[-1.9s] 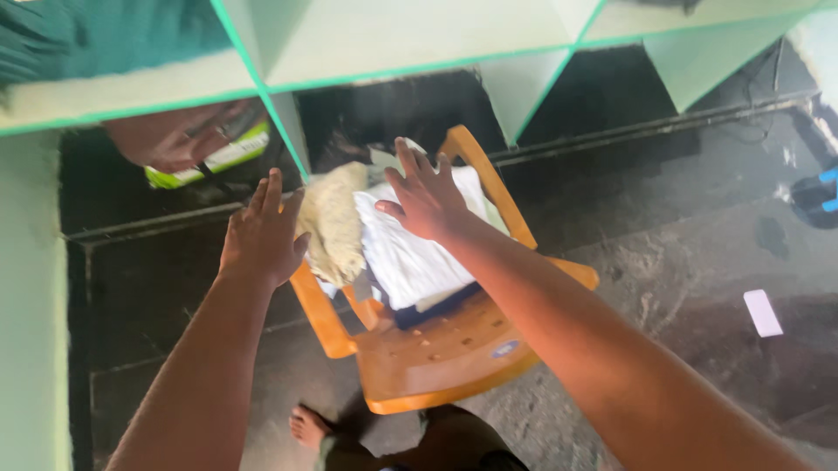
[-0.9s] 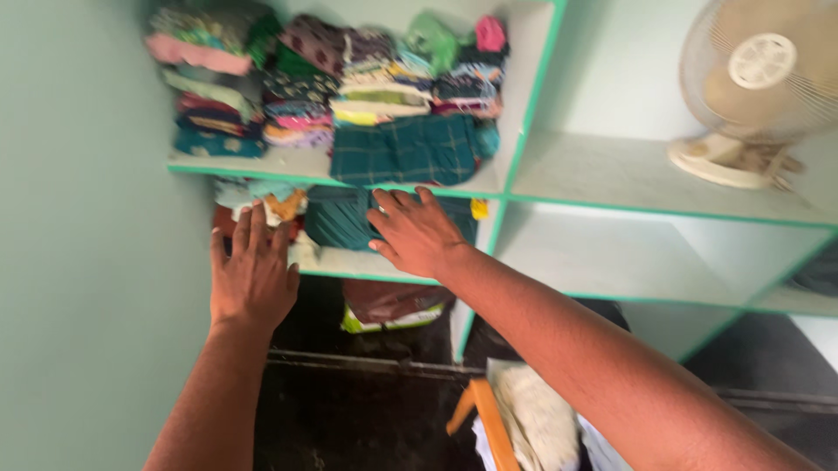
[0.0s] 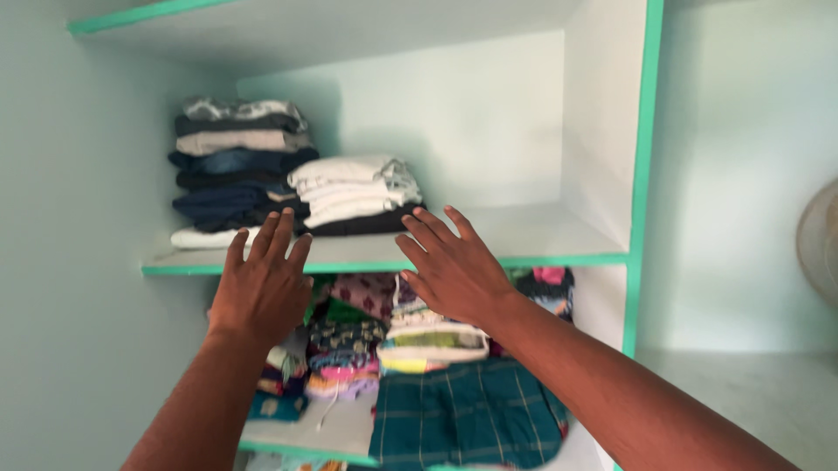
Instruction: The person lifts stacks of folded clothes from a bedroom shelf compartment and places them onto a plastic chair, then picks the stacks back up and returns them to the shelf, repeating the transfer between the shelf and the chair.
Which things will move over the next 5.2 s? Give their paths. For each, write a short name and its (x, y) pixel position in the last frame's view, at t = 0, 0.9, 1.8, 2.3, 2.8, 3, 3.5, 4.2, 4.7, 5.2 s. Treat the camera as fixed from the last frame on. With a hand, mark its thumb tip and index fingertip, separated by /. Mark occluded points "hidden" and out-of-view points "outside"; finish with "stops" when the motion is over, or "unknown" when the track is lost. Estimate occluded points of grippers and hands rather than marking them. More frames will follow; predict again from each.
white pinstriped folded shirt: (346, 170) (346, 170) (343, 166) (337, 149) (369, 136) (369, 157) (343, 139) (362, 191) (363, 192) (417, 227)
left hand: (307, 282)/(301, 236) (323, 188)/(321, 157) (352, 182)/(345, 163) (340, 156)/(339, 145) (341, 157)/(341, 135) (343, 187)/(352, 151) (296, 136)/(304, 147) (350, 177)/(326, 166) (346, 186)/(307, 158) (386, 214)/(333, 177)
right hand: (408, 274)/(405, 237) (408, 188)/(409, 171) (351, 179)/(350, 154) (356, 159)/(342, 146) (408, 115)/(388, 141) (386, 120)/(374, 140) (358, 132)/(370, 105) (379, 163)/(404, 155) (384, 171)/(397, 158) (443, 193)/(451, 176)

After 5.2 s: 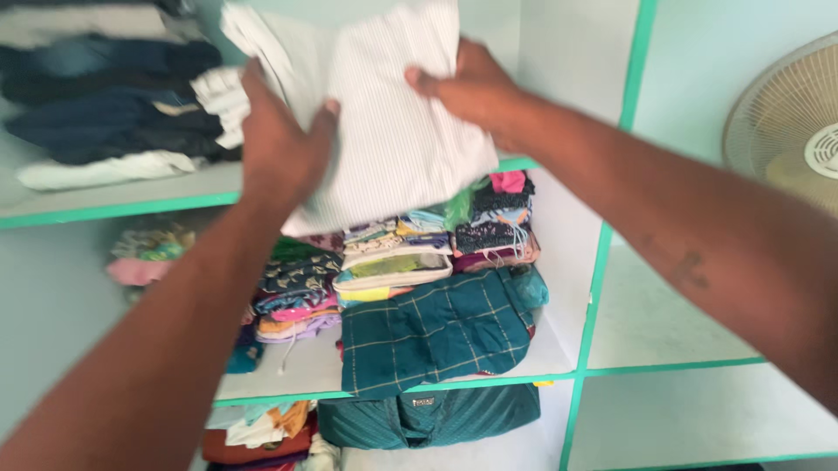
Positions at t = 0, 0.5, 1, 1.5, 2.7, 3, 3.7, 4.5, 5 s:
white pinstriped folded shirt: (373, 120) (476, 227) (595, 419) outside outside outside outside outside outside
left hand: (330, 107)/(249, 57) (441, 212)/(354, 163) (547, 414)/(444, 346) outside/(616, 462) outside outside outside outside outside
right hand: (404, 72)/(408, 52) (532, 184)/(530, 160) (675, 386)/(654, 334) outside outside outside outside outside outside

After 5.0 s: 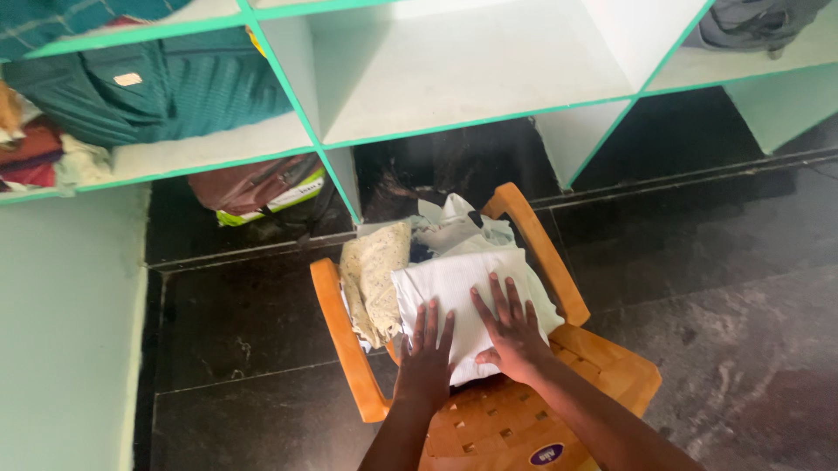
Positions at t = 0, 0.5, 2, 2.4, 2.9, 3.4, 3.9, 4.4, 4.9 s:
left hand: (456, 366)/(449, 312) (402, 356)/(403, 314) outside outside outside outside outside outside outside
right hand: (479, 362)/(474, 293) (474, 328)/(477, 292) outside outside outside outside outside outside outside

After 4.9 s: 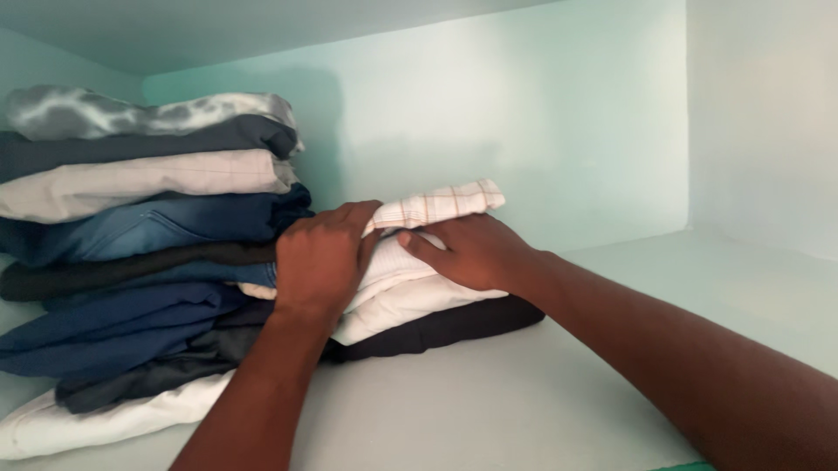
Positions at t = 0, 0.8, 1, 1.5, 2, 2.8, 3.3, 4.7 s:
white folded shirt with orange checks: (426, 209) (490, 163) (481, 182) (450, 172) (402, 190) (351, 263) (456, 211) outside
left hand: (377, 232)/(373, 211) (434, 243)/(449, 190) (459, 267)/(456, 211) (348, 206)/(341, 177) (350, 168)/(321, 161) (301, 219)/(181, 160) (343, 180)/outside unknown
right hand: (407, 242)/(413, 239) (477, 210)/(473, 168) (502, 176)/(503, 116) (509, 120)/(483, 118) (473, 135)/(440, 140) (413, 212)/(414, 190) (604, 175)/(584, 135) outside

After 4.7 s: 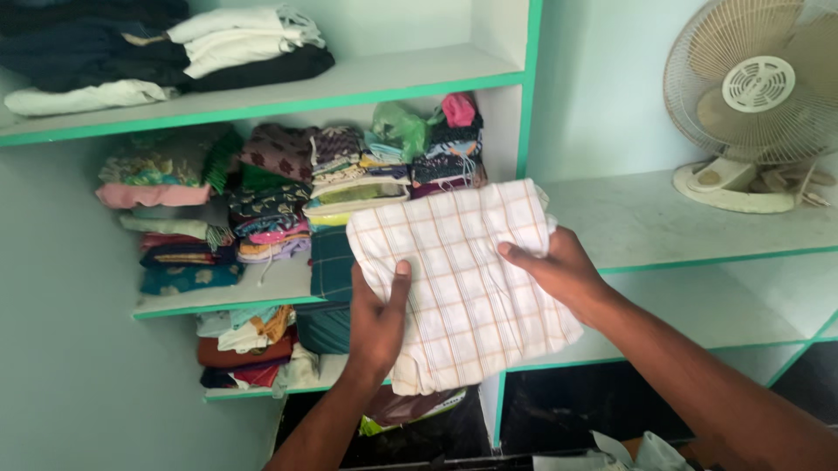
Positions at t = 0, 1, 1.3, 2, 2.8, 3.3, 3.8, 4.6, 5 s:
white folded shirt with orange checks: (461, 285) (671, 462) (740, 467) outside outside outside stops
left hand: (404, 268)/(388, 256) (576, 397)/(575, 386) (624, 404)/(611, 390) outside outside outside unknown
right hand: (504, 252)/(502, 238) (741, 418)/(732, 401) (788, 425)/(772, 415) outside outside outside outside outside (563, 397)/(560, 366)

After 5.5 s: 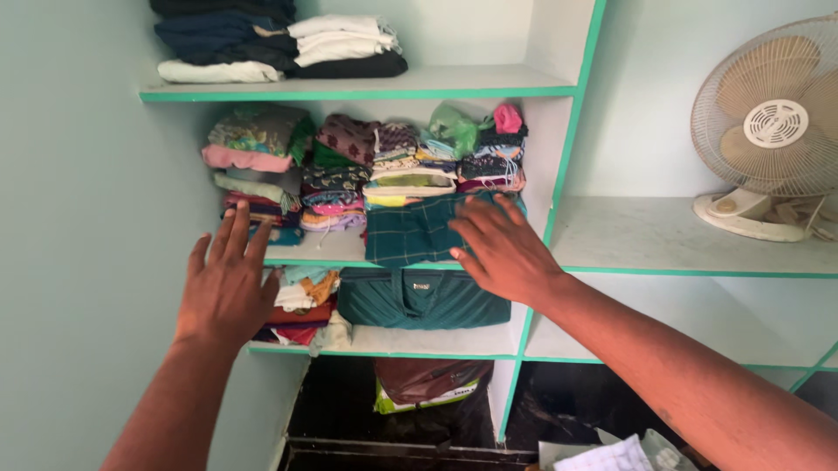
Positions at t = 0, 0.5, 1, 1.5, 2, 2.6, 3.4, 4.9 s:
pale pinkish-white folded shirt: (338, 26) (338, 26) (338, 26) (338, 26) (338, 26) (338, 26) (361, 5) outside
left hand: (275, 274)/(266, 226) (220, 254)/(212, 208) (248, 211)/(239, 160) (270, 112)/(266, 68) (288, 63)/(285, 32) (334, 36)/(335, 17) (341, 27)/(342, 3) (327, 16)/outside
right hand: (456, 255)/(459, 232) (390, 212)/(396, 189) (380, 163)/(378, 132) (388, 86)/(389, 62) (387, 60)/(390, 52) (375, 34)/(381, 26) (356, 30)/(365, 35) outside

